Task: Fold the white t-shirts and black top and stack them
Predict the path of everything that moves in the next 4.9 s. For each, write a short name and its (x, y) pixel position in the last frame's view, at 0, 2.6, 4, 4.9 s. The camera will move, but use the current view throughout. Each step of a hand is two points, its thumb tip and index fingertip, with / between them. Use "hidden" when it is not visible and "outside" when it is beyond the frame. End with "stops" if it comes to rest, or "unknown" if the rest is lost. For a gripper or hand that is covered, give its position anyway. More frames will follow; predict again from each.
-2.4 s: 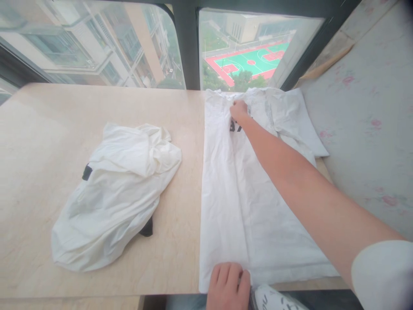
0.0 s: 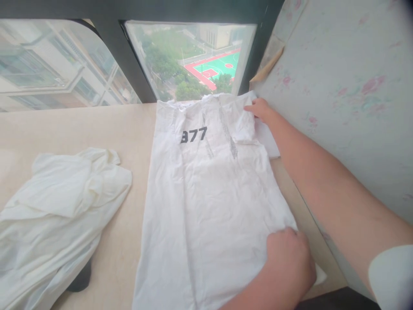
white t-shirt with black number print: (216, 207) (195, 211) (194, 217) (196, 224)
left hand: (311, 260)/(304, 252) (186, 277)/(189, 282) outside outside
right hand: (244, 109)/(247, 108) (185, 119)/(182, 111) outside/(220, 309) (268, 299)/(250, 303)

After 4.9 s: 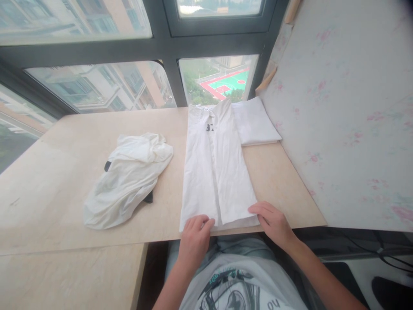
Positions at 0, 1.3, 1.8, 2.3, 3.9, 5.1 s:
white t-shirt with black number print: (216, 170) (216, 212) (214, 186) (207, 161) (210, 175) (247, 122)
right hand: (261, 214)/(249, 214) (296, 275)/(285, 280) (248, 166)/(243, 162) (218, 115)/(218, 111) (297, 118)/(301, 125) (270, 155)/(269, 150)

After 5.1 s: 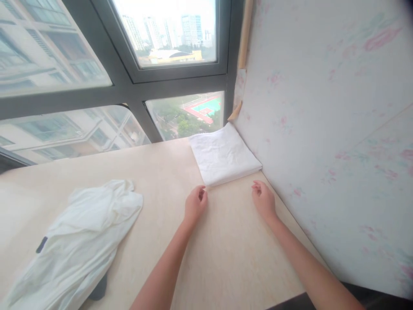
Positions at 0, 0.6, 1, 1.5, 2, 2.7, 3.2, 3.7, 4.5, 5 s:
off-white t-shirt with small chest lettering: (81, 241) (81, 241) (81, 241) (81, 241) (81, 241) (58, 273) outside (118, 258) (143, 248) (137, 257)
left hand: (205, 193)/(206, 189) (207, 196)/(202, 182) (202, 201)/(202, 186) (201, 233)/(204, 221) outside outside outside (34, 183)/(53, 181) (134, 248)/(138, 226) (125, 265)/(129, 261)
right hand: (256, 190)/(253, 183) (228, 187)/(225, 176) (224, 181)/(222, 170) (226, 183)/(225, 173) (226, 183)/(225, 174) (225, 182)/(223, 174) (225, 182)/(223, 174) (225, 183)/(223, 174) (169, 232)/(166, 220) (189, 265)/(189, 253)

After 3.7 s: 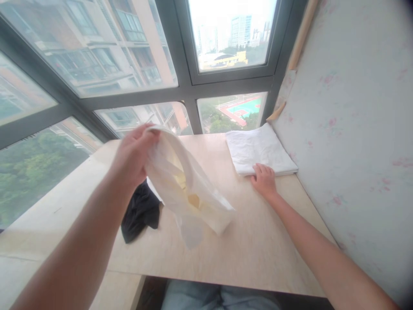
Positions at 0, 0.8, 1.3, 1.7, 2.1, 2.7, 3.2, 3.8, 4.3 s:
off-white t-shirt with small chest lettering: (184, 189) (190, 199) (188, 201) (195, 203) (194, 203) (193, 205) (191, 206) (194, 205) (196, 210)
left hand: (161, 134)/(163, 137) (184, 197)/(186, 185) (174, 209)/(176, 208) (181, 223)/(185, 218) (175, 234)/(184, 215) (176, 232)/(184, 215) (169, 219)/(174, 213) (166, 226)/(175, 219) (161, 214)/(159, 223)
right hand: (253, 176)/(253, 168) (202, 200)/(201, 191) (216, 225)/(216, 218) (226, 241)/(220, 235) (227, 242)/(221, 235) (238, 224)/(236, 225) (235, 204)/(229, 200) (241, 207)/(233, 201) (239, 198)/(239, 201)

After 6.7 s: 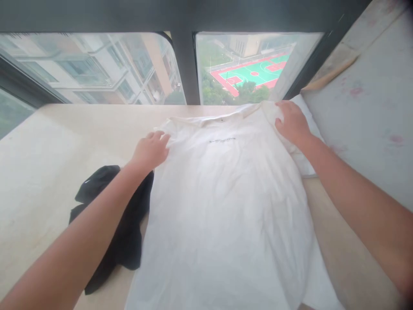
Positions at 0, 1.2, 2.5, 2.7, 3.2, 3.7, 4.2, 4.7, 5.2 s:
off-white t-shirt with small chest lettering: (226, 211) (232, 215) (233, 221) (234, 222) (233, 222) (230, 233) (226, 204) (218, 203) (223, 205)
left hand: (171, 148)/(169, 140) outside outside outside outside (152, 233)/(161, 219) (152, 158)/(145, 156) (149, 159)/(148, 163) (148, 161)/(147, 164)
right hand: (277, 117)/(277, 105) (383, 294)/(364, 278) outside/(355, 291) outside/(361, 299) outside (248, 204)/(236, 203) (157, 133)/(153, 128) (147, 128)/(141, 126) (197, 140)/(196, 135)

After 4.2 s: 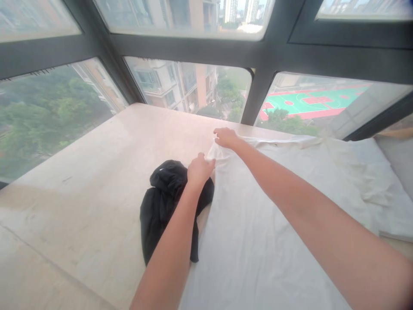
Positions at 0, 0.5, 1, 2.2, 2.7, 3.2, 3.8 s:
off-white t-shirt with small chest lettering: (281, 228) (274, 224) (273, 229) (272, 231) (271, 231) (276, 232) (278, 232)
right hand: (218, 140)/(214, 135) (214, 134)/(208, 132) (251, 155)/(248, 149) (362, 154)/(358, 149) (412, 155)/(407, 154) (385, 180)/(388, 184) (396, 204)/(391, 200)

